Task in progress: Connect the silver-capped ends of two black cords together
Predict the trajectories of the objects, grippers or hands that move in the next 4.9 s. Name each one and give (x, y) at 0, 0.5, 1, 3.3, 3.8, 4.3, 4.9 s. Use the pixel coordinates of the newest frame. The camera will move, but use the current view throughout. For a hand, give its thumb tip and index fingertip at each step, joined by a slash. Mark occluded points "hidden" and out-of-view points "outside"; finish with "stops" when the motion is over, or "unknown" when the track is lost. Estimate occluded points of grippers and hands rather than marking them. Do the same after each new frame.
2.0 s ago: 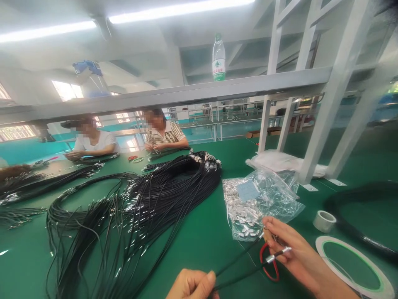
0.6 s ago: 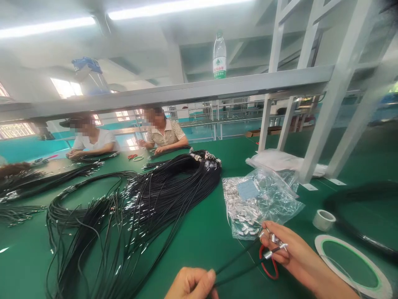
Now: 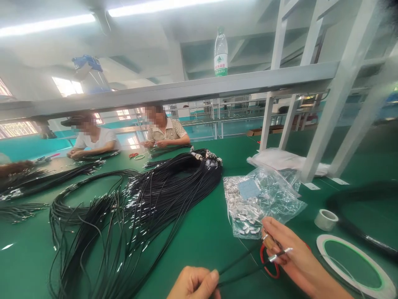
pair of black cords with silver-capped ends: (246, 267) (244, 267) (246, 267) (243, 259) (245, 261) (242, 263) (245, 264)
right hand: (264, 220)/(266, 234) (264, 221)/(265, 233) (255, 226)/(257, 239) (261, 225)/(256, 228) (262, 229)/(256, 232) (262, 243)/(258, 245) (249, 243)/(247, 246)

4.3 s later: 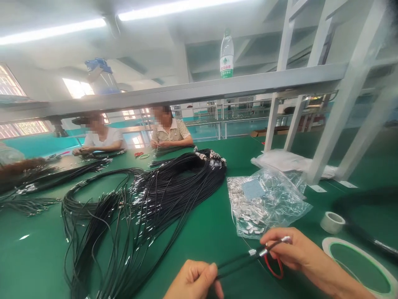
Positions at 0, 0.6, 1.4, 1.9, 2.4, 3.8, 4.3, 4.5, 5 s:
pair of black cords with silver-capped ends: (246, 260) (249, 262) (237, 241) (239, 246) (245, 255) (241, 250) stops
left hand: (218, 263)/outside (224, 265)/outside (216, 255)/(219, 286) (219, 257)/(220, 291) (224, 263)/(224, 297) (221, 259)/(221, 293) stops
right hand: (266, 242)/(261, 244) (253, 241)/(251, 244) (271, 223)/(263, 217) (271, 222)/(264, 217) (273, 216)/(265, 212) (274, 228)/(271, 219) (272, 223)/(265, 215) (272, 224)/(264, 216) (269, 223)/(259, 215)

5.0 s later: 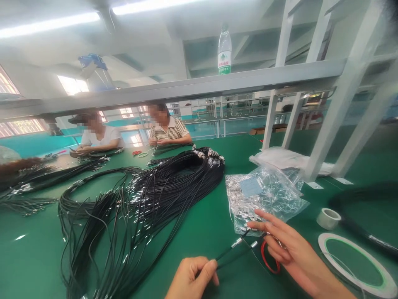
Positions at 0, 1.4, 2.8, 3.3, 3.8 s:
pair of black cords with silver-capped ends: (239, 248) (221, 225) outside hidden hidden
left hand: (218, 258)/(219, 290) (204, 256)/(213, 268) outside unknown
right hand: (266, 220)/(256, 212) (245, 200)/(244, 201) unknown

